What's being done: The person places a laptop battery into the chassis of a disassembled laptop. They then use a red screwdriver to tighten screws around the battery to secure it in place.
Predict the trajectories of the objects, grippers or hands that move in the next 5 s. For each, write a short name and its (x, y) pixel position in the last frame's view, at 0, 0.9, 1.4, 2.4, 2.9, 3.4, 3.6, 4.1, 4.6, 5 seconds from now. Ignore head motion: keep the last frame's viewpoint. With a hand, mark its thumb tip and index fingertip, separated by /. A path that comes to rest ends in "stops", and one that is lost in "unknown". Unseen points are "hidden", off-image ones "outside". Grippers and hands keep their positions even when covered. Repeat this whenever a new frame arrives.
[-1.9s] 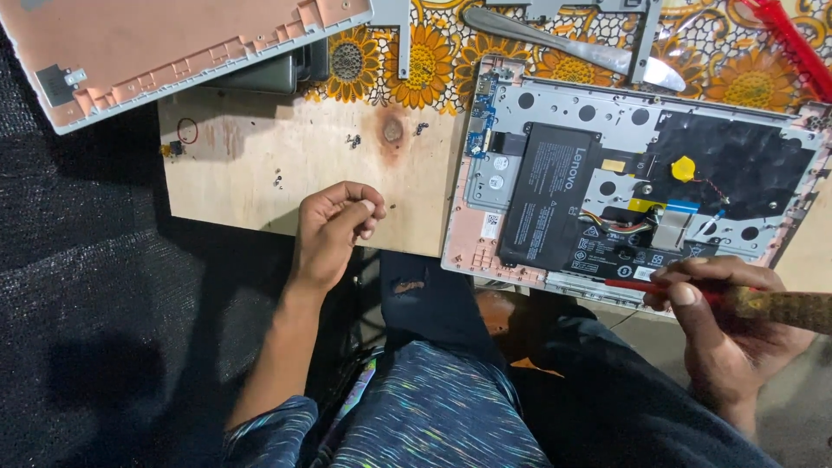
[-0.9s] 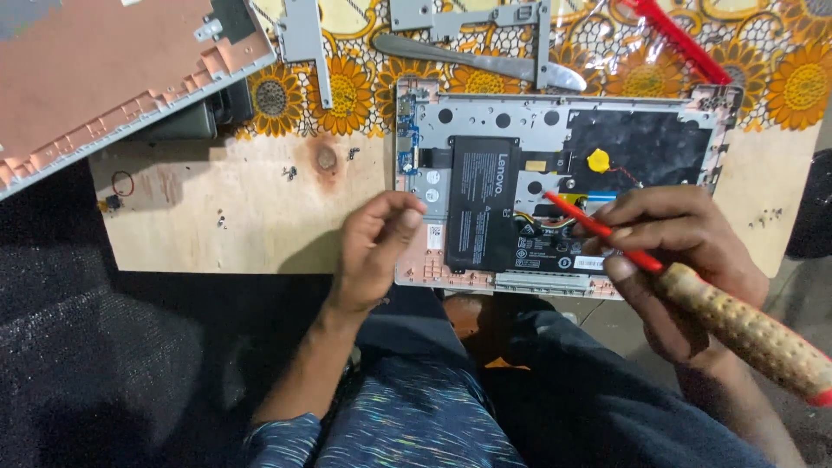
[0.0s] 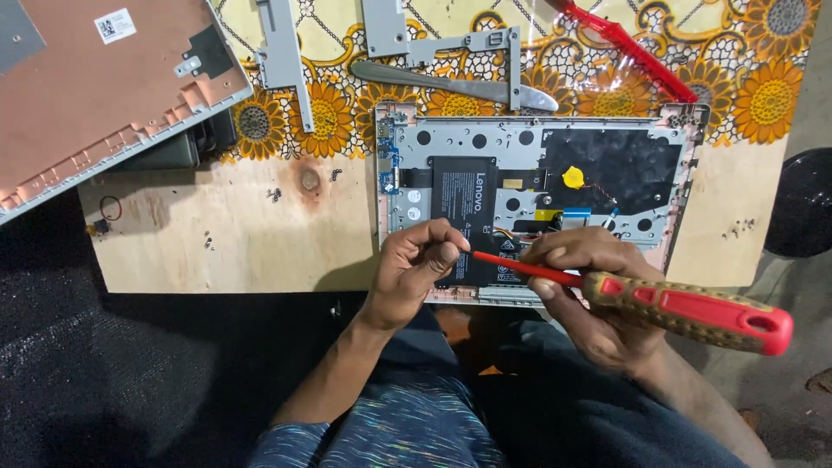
red screwdriver with tan grip: (630, 295) (613, 280) (603, 293) (600, 286) (588, 262) (598, 257) (604, 245) (602, 239) (606, 238) (609, 237)
tiny black screw: (467, 252) (468, 245) (466, 236) (464, 232) (460, 220) (460, 218) (466, 216) (464, 209) stops
left hand: (456, 250)/(467, 251) (465, 244)/(474, 246) (460, 239)/(470, 235) (462, 236)/(471, 230) (452, 227)/(466, 219) (455, 224)/(463, 218) (458, 224)/(468, 223) (457, 217)/(463, 217) (458, 219)/(464, 211) (461, 221)/(466, 209)
right hand: (535, 283)/(555, 262) (533, 284)/(579, 238) (531, 292)/(575, 247) (572, 294)/(552, 248) (566, 276)/(627, 204) (574, 274)/(746, 201) (582, 260)/(763, 213) (595, 255)/(727, 206) (601, 254)/(736, 204) (605, 252)/(741, 207)

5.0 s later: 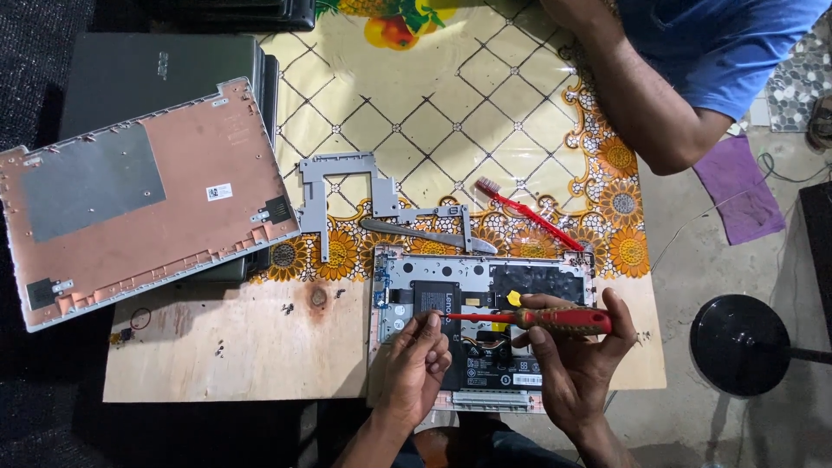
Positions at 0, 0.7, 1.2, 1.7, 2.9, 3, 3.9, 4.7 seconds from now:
red screwdriver with tan grip: (533, 319) (535, 319) (536, 319) (559, 300) (507, 282) (497, 276) (477, 270) (480, 272)
tiny black screw: (442, 315) (444, 315) (446, 313) (474, 286) (455, 279) (452, 277) (443, 276) (441, 278)
left hand: (438, 325)/(441, 317) (440, 321)/(442, 317) (442, 322)/(443, 318) (442, 329)/(444, 320) (451, 332)/(444, 294) stops
right hand: (533, 331)/(596, 294) (538, 331)/(597, 294) (539, 332)/(599, 295) (556, 310)/(626, 290) (504, 290)/(542, 255) (494, 287)/(516, 244) (481, 279)/(501, 270) (486, 283)/(511, 272)

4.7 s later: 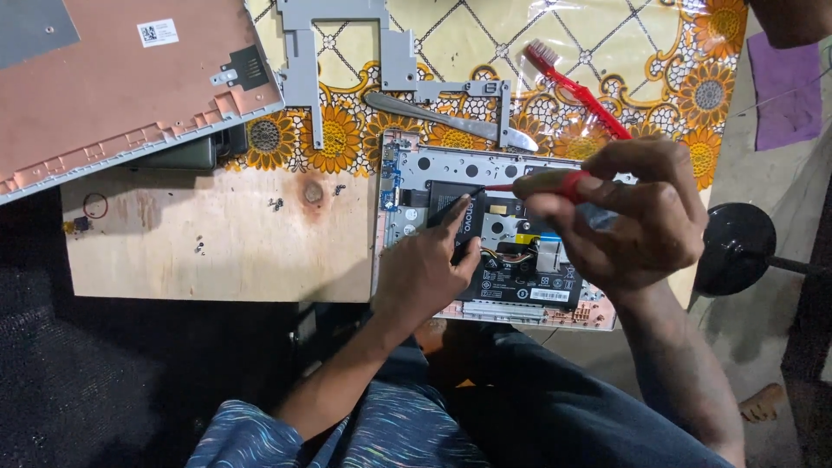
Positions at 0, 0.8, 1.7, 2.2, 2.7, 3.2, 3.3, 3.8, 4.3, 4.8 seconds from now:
right hand: (545, 201)/(582, 188) (551, 197)/(580, 204) (544, 202)/(575, 201) (546, 218)/(580, 200) (557, 202)/(606, 221) (555, 203)/(581, 194) (540, 216)/(590, 205) (556, 196)/(589, 208) (559, 205)/(595, 194) (548, 197)/(584, 210)

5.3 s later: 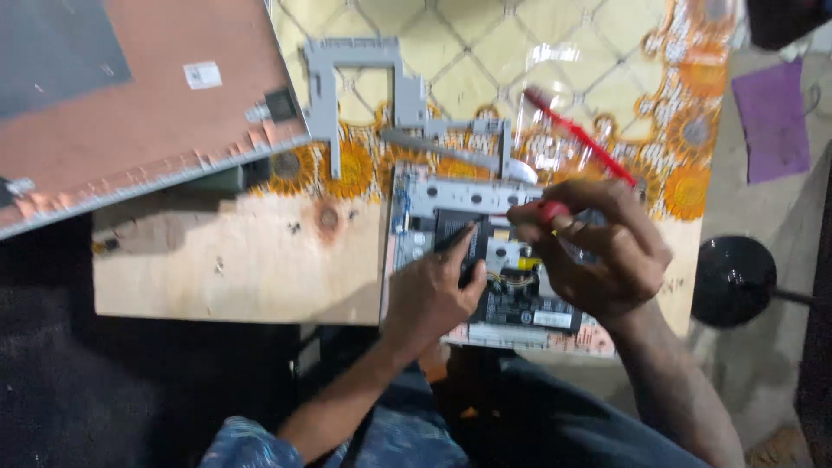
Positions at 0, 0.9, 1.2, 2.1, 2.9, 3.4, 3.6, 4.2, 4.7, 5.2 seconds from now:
red screwdriver with tan grip: (533, 214) (538, 218) (534, 222) (531, 278) (529, 290) (528, 291) (529, 288) (530, 288) (535, 285) (527, 239)
tiny black screw: hidden hidden hidden (437, 238) (442, 242) (442, 241) (443, 237) (441, 241) (440, 240) (440, 212)
left hand: (482, 267)/(469, 224) (430, 254)/(454, 246) (421, 242)/(437, 226) (428, 231)/(440, 209) (432, 231)/(442, 211) (432, 233)/(441, 213) (430, 233)/(440, 213) (429, 234)/(439, 215) (427, 235)/(440, 215) (381, 224)/(393, 205)
right hand: (521, 220)/(568, 230) (539, 237)/(560, 224) (533, 240)/(551, 217) (564, 315)/(600, 277) (606, 336)/(575, 286) (603, 332)/(575, 286) (605, 330)/(571, 281) (608, 326)/(574, 282) (574, 324)/(586, 275) (559, 257)/(621, 246)

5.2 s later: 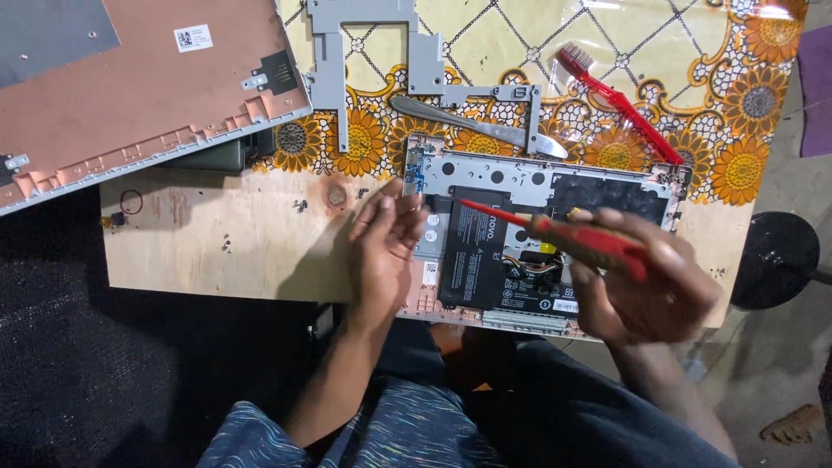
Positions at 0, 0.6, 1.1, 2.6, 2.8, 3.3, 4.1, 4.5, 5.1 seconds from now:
red screwdriver with tan grip: (553, 233) (528, 207) (519, 195) (475, 202) (473, 202) (471, 201) (478, 197) (474, 196) (473, 203)
left hand: (391, 206)/(405, 186) (431, 214)/(448, 185) stops
right hand: (588, 253)/(666, 247) (543, 226)/(592, 202) (530, 213)/(575, 183) (462, 219)/(502, 215) (464, 214)/(497, 219) (480, 215)/(504, 207) (475, 221)/(530, 203) (493, 208)/(520, 209) (482, 228)/(512, 210)

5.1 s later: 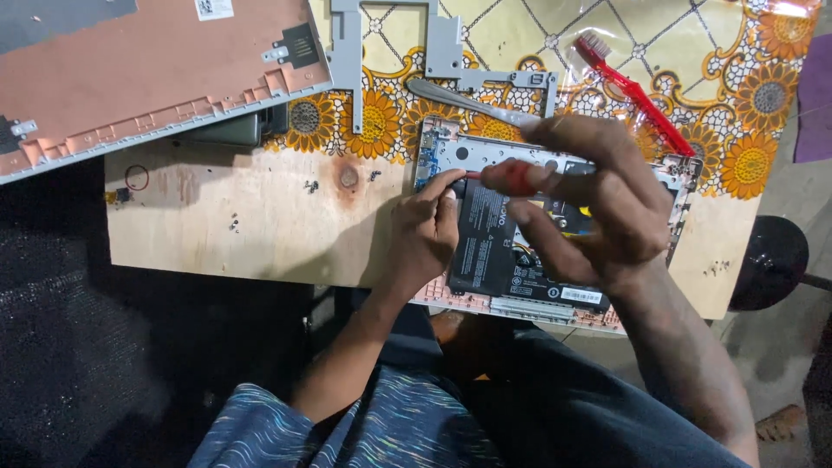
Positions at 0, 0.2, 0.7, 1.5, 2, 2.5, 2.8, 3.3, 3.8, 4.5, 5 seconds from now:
red screwdriver with tan grip: (503, 177) (510, 175) (504, 180) (509, 169) (509, 188) (510, 180) (506, 179) (503, 181) (532, 193) (634, 249) (634, 245)
left hand: (448, 193)/(465, 174) (449, 189)/(461, 171) (449, 191)/(463, 173) (449, 191)/(464, 174) (449, 192)/(462, 172) (449, 191)/(464, 173) (450, 192)/(463, 175) (449, 192)/(467, 175) (448, 196)/(444, 202) (454, 209)/(459, 197) (469, 217)/(475, 199)
right hand: (511, 203)/(543, 185) (511, 196)/(572, 195) (512, 190)/(544, 198) (523, 189)/(561, 188) (510, 206)/(552, 208) (515, 208)/(553, 191) (501, 201)/(545, 191) (493, 192)/(523, 194) (529, 212)/(580, 212) (676, 278)/(769, 291) (675, 274)/(766, 284)

